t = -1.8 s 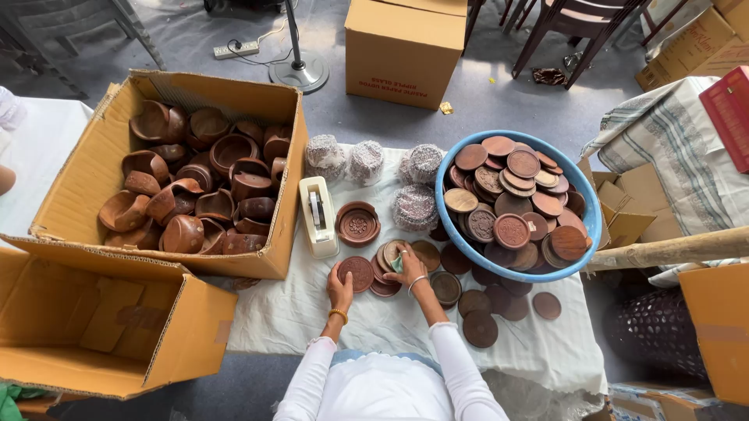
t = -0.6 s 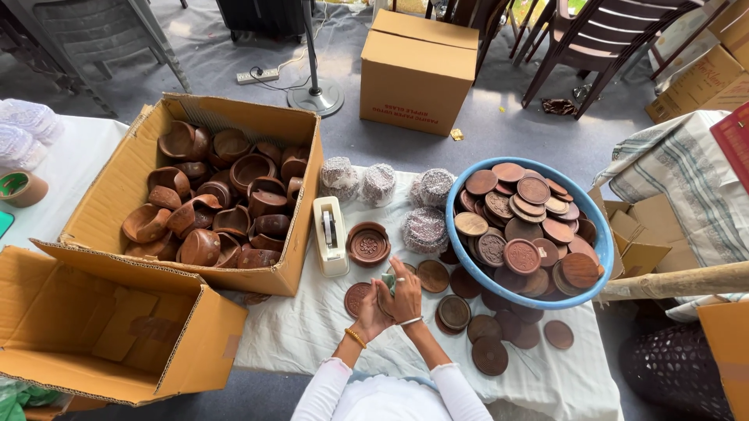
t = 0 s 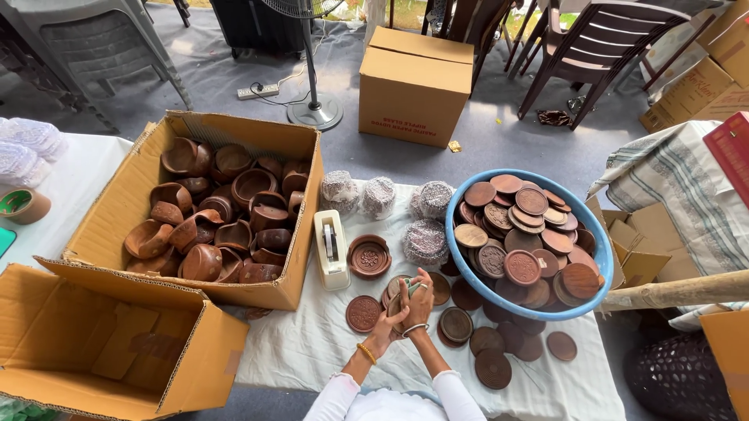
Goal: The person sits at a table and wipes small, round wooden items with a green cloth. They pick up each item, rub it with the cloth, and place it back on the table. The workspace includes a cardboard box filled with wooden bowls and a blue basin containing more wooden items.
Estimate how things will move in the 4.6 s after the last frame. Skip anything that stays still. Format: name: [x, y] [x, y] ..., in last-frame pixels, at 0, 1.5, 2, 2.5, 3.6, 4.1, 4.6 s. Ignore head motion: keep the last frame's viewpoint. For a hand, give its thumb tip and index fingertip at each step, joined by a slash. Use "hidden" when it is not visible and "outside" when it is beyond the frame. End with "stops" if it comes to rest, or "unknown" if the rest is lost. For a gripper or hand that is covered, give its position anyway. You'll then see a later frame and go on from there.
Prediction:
green cloth: [413, 288] [382, 273] [387, 281] [383, 305] [384, 294] [389, 301] [399, 299]
light brown wooden coaster: [403, 297] hidden [380, 288] [385, 287] [388, 286] [385, 290] [383, 291]
left hand: [406, 308]/[410, 301] [366, 286]/[386, 273] [357, 281]/[386, 271] [360, 284]/[383, 278] [381, 291]/[388, 286] [370, 286]/[386, 283] [393, 302]/[390, 289]
right hand: [402, 280]/[419, 269] [375, 291]/[382, 266] [395, 284]/[394, 267] [389, 300]/[382, 279] [398, 292]/[400, 273] [385, 301]/[400, 282] [431, 281]/[397, 283]

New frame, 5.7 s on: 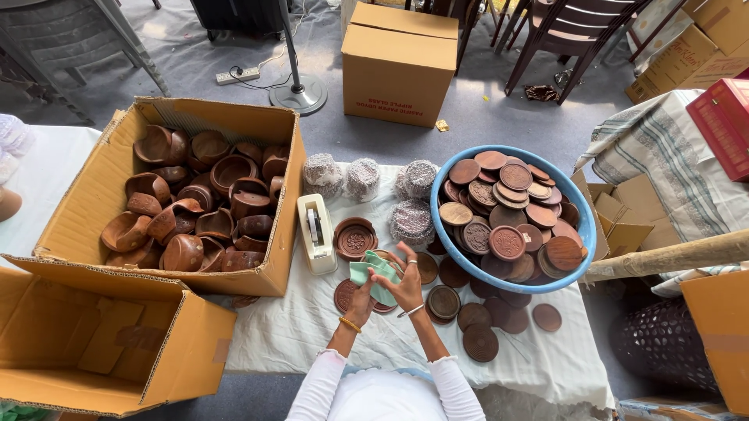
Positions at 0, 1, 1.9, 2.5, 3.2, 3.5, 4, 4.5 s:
green cloth: [377, 277] [378, 276] [379, 284] [410, 257] [375, 263] [366, 264] [372, 260] [378, 268]
light brown wooden coaster: [380, 265] hidden [366, 266] [367, 272] [371, 275] [370, 274] [367, 272] [371, 283]
left hand: [371, 274]/[374, 267] [346, 264]/[375, 260] [372, 280]/[371, 270] [367, 270]/[372, 269] [359, 265]/[380, 259] [376, 277]/[380, 272] [378, 278]/[375, 268] [377, 282]/[381, 284]
right hand: [373, 276]/[401, 244] [386, 270]/[391, 259] [400, 274]/[390, 264] [398, 270]/[406, 266] [378, 274]/[379, 264] [369, 276]/[366, 268] [373, 271]/[371, 256] [377, 277]/[377, 268]

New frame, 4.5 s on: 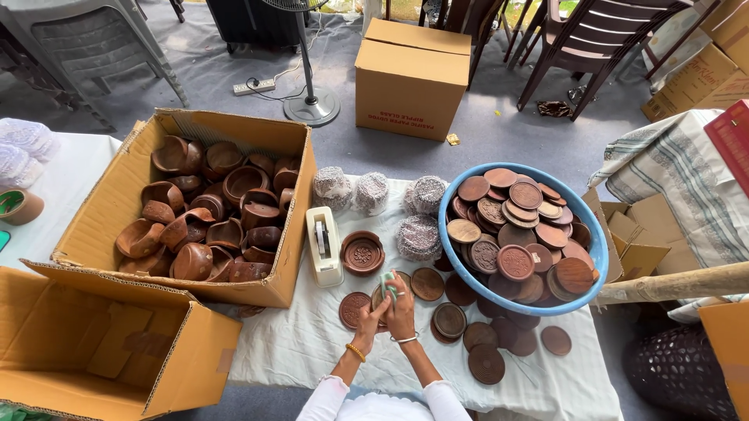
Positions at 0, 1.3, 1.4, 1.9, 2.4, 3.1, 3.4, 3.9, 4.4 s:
green cloth: [387, 284] [371, 278] [382, 274] [384, 267] [379, 268] [376, 275] [398, 270] [387, 275] hidden
light brown wooden coaster: [380, 299] [377, 290] [377, 289] [373, 280] [373, 278] [372, 285] [384, 285] [383, 291] [387, 296]
left hand: [386, 298]/[391, 300] [384, 293]/[385, 289] [386, 295]/[386, 283] [364, 283]/[377, 272] [381, 294]/[381, 274] [375, 299]/[372, 290] [386, 292]/[382, 273] [386, 299]/[384, 278] [391, 303]/[387, 292]
right hand: [386, 294]/[387, 285] [368, 291]/[371, 265] [377, 283]/[382, 261] [387, 279]/[389, 258] [384, 276]/[386, 254] [384, 287]/[371, 272] [394, 278]/[390, 264] [390, 288]/[379, 272] [400, 280]/[399, 267]

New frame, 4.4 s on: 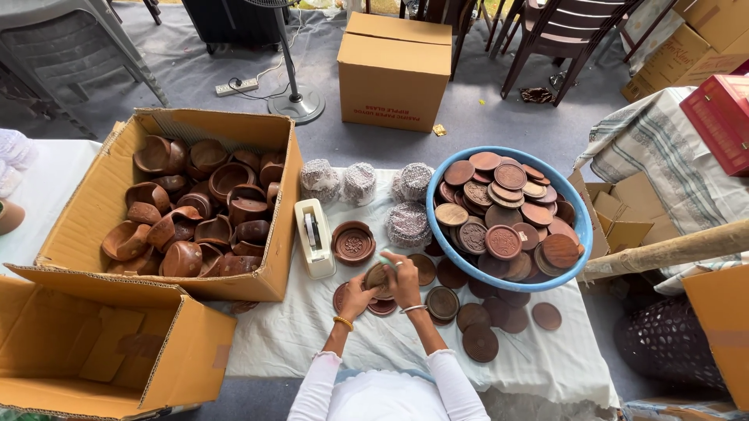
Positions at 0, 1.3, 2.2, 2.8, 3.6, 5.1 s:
green cloth: hidden [387, 270] [391, 259] [376, 255] [379, 258] [366, 269]
left hand: [381, 287]/[377, 276] [382, 282]/[377, 266] [384, 277]/[377, 261] [380, 279]/[376, 260] [378, 282]/[374, 273] [373, 288]/[364, 284]
right hand: [389, 263]/[387, 250] [391, 259]/[386, 251] [393, 257]/[392, 246] [379, 262]/[373, 251] [374, 273]/[367, 260] [367, 281]/[358, 267]

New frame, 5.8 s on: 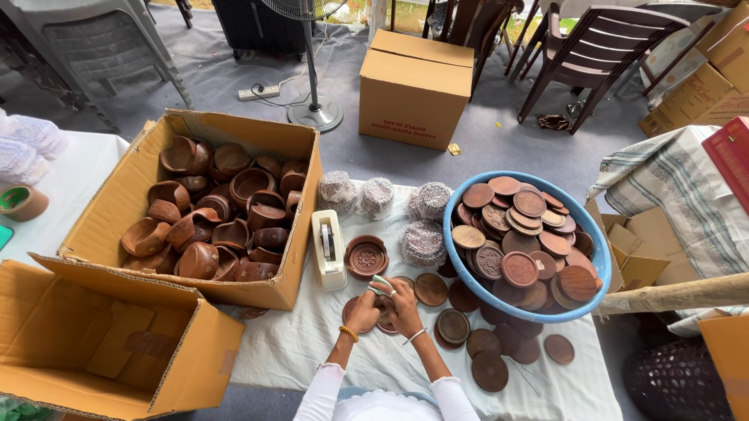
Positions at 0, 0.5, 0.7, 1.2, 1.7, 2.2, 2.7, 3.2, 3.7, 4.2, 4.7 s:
green cloth: [382, 285] [390, 303] [400, 295] [389, 295] [400, 291] [399, 288] [399, 293] [387, 303] [396, 286] [396, 268] [376, 290]
light brown wooden coaster: [380, 298] [380, 281] [381, 297] [371, 289] [386, 307] [379, 287] [383, 302] [381, 326] [375, 285] [389, 287] [367, 292]
left hand: [382, 306]/[379, 298] [382, 282]/[379, 272] [385, 295]/[384, 290] [364, 285]/[363, 286] [380, 293]/[382, 289] [373, 285]/[375, 281] [376, 292]/[378, 290] [382, 312]/[385, 311] [365, 272]/[367, 265] [374, 277]/[380, 270] [366, 276]/[368, 265]
right hand: [383, 299]/[373, 283] [392, 290]/[395, 280] [399, 291]/[400, 284] [384, 300]/[396, 279] [397, 295]/[393, 282] [391, 292]/[404, 270] [393, 293]/[393, 282] [387, 306]/[381, 293] [388, 291]/[398, 272] [395, 268]/[388, 257] [382, 292]/[385, 271]

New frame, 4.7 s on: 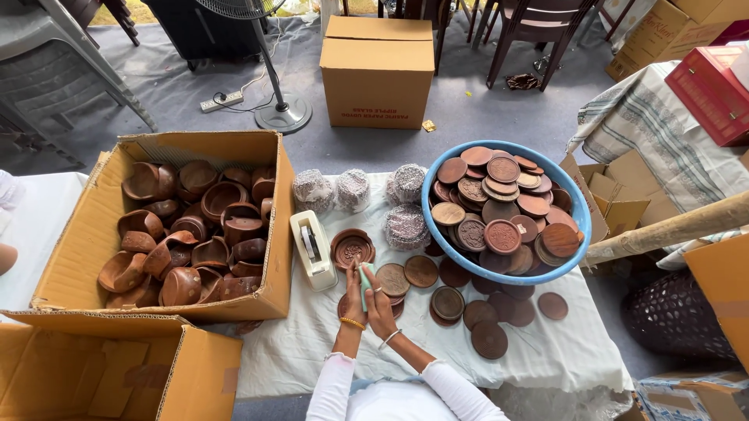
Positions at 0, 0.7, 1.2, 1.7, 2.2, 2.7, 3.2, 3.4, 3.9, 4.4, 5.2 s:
green cloth: [364, 284] [353, 269] [354, 273] [364, 269] [360, 272] [362, 276] [361, 283] [380, 282] [360, 280] [344, 290] [358, 279]
light brown wooden coaster: [358, 287] hidden hidden [367, 289] [363, 289] [366, 294] [365, 300] [376, 299] [362, 302] [354, 302] hidden
left hand: [355, 271]/[356, 260] [345, 269]/[377, 258] [347, 268]/[376, 258] [349, 271]/[374, 266] [346, 276]/[369, 268] [350, 281]/[373, 273] [357, 286]/[377, 280] [362, 285]/[383, 280] [353, 286]/[378, 284] [347, 285]/[367, 281] [351, 284]/[366, 277]
right hand: [370, 285]/[369, 264] [355, 284]/[352, 259] [358, 284]/[353, 260] [373, 285]/[362, 273] [363, 284]/[356, 269] [365, 287]/[358, 270] [363, 297]/[356, 279] [382, 286]/[379, 269] [363, 290]/[359, 272] [346, 303]/[340, 285] [360, 295]/[357, 277]

